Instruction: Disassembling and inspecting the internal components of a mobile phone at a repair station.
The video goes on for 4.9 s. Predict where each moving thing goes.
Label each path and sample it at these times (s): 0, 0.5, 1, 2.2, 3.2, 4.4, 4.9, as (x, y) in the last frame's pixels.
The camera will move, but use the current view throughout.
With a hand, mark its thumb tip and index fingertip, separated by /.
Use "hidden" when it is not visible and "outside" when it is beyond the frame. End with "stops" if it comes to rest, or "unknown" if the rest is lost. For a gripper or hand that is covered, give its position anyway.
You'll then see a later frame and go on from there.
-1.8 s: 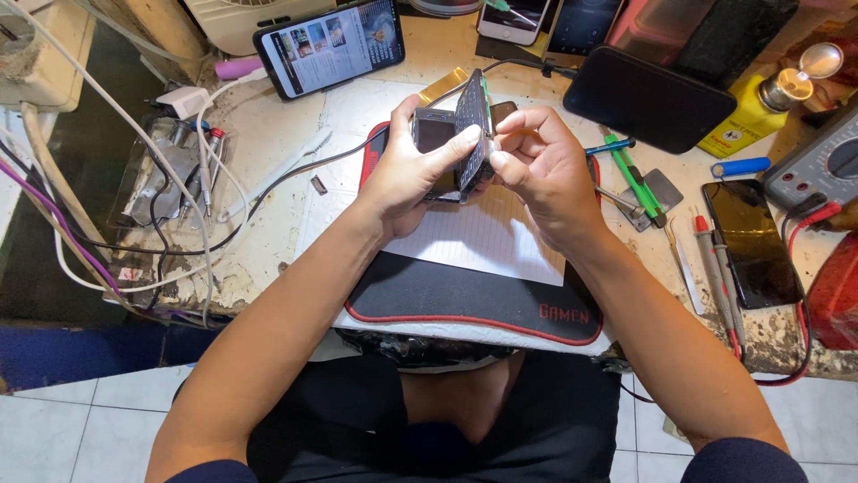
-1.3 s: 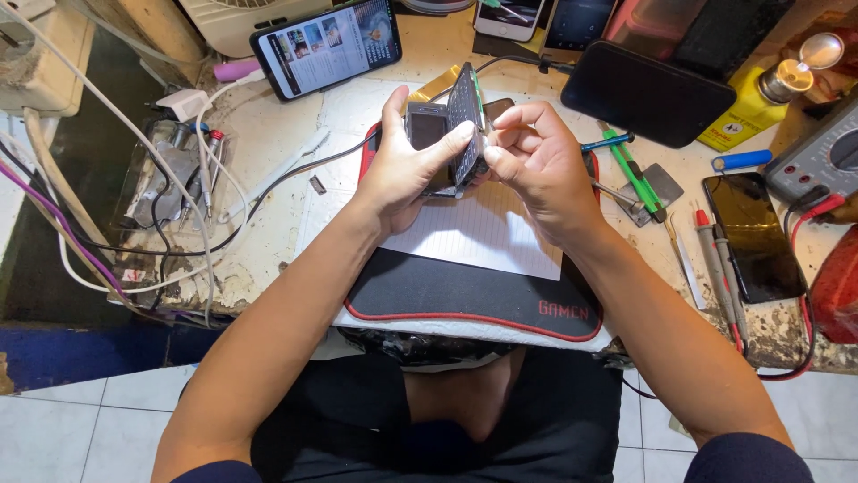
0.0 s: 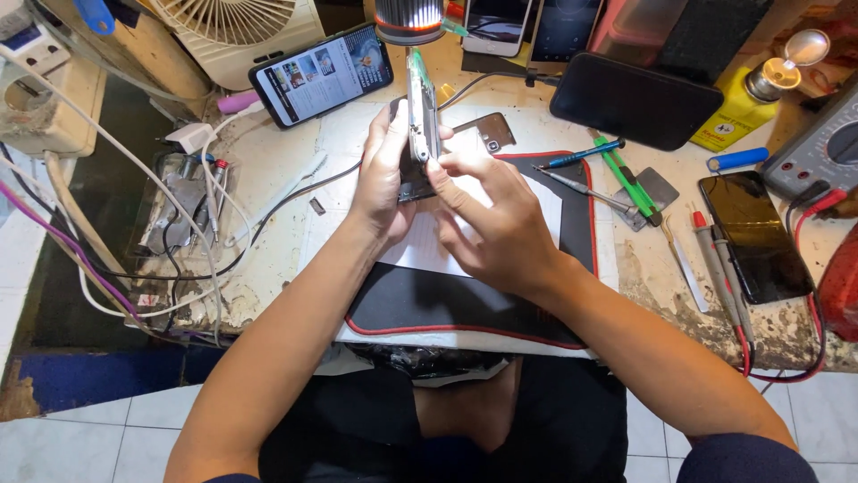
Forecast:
gray folding keyboard phone: (418, 127) (420, 121) (426, 121) (466, 155) (447, 168) (430, 160) (431, 168)
left hand: (400, 111)/(405, 102) (367, 103)/(381, 62) (376, 102)/(384, 53) (429, 114)/(461, 89) (404, 129)/(484, 159) (380, 118)/(471, 160) (383, 121)/(468, 179)
right hand: (440, 207)/(425, 171) (467, 173)/(472, 169) (476, 169)/(470, 161) (514, 128)/(513, 99) (532, 127)/(503, 126) (506, 144)/(489, 160) (502, 156)/(495, 171)

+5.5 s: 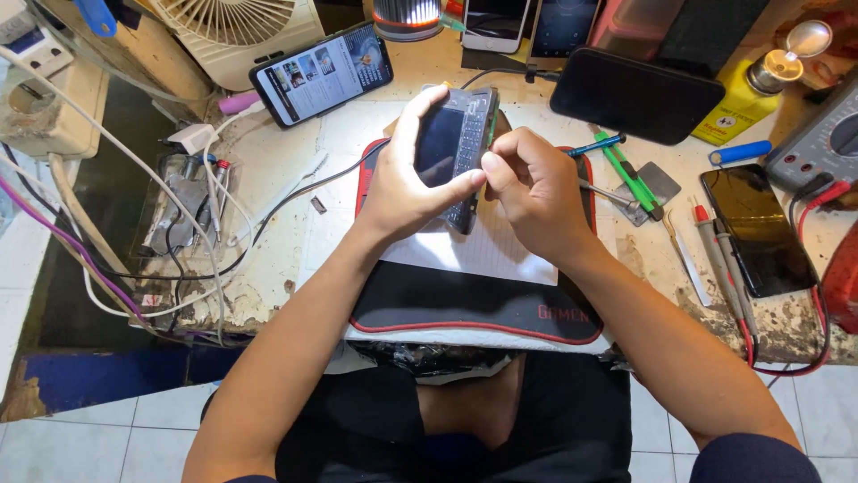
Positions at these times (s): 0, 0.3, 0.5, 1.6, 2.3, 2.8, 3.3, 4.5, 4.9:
gray folding keyboard phone: (456, 150) (454, 152) (455, 153) (437, 128) (439, 123) (422, 109) (420, 107) (463, 143) (457, 143)
left hand: (480, 174)/(444, 89) (474, 170)/(440, 87) (473, 169)/(441, 88) (445, 136)/(378, 73) (464, 144)/(426, 100) (457, 136)/(387, 78) (429, 137)/(372, 85) (451, 162)/(457, 199) (454, 177)/(463, 210)
right hand: (489, 160)/(492, 173) (484, 154)/(488, 170) (485, 156)/(488, 170) (466, 188)/(457, 133) (464, 179)/(467, 123) (481, 172)/(480, 120) (484, 154)/(484, 117) (473, 165)/(465, 129) (459, 182)/(445, 165)

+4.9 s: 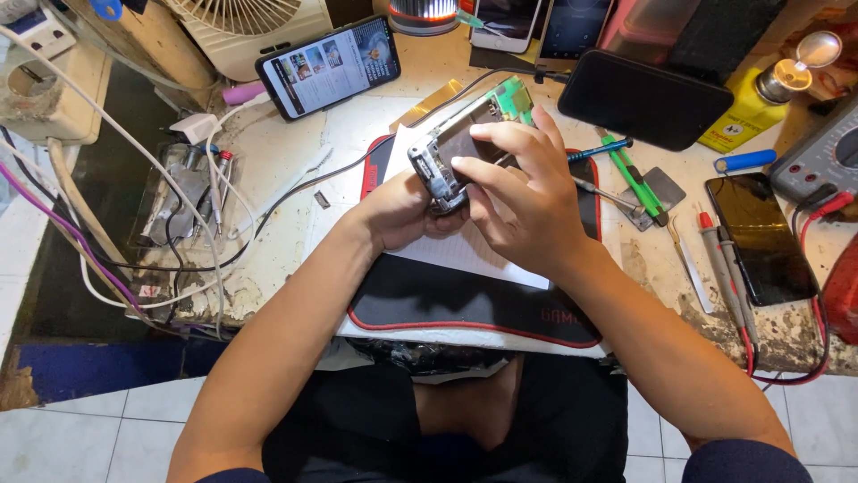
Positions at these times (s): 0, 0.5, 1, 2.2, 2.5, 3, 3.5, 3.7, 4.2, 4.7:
gray folding keyboard phone: (469, 142) (467, 133) (458, 134) (450, 132) (445, 131) (441, 132) (435, 132) (431, 122) (401, 107) (432, 124)
left hand: (464, 176)/(471, 210) (465, 176)/(481, 178) (474, 160)/(489, 144) (445, 142)/(441, 73) (445, 142)/(437, 72) (436, 126)/(451, 78) (420, 116)/(439, 77) (425, 112)/(426, 86) (380, 83)/(411, 83) (439, 123)/(430, 67)
right hand: (471, 182)/(458, 164) (454, 203)/(448, 190) (439, 209)/(447, 202) (451, 194)/(457, 191) (446, 193)/(455, 191) (450, 191)/(459, 193) (438, 202)/(439, 193) (470, 189)/(463, 175) (593, 114)/(589, 118) (623, 81)/(622, 100)

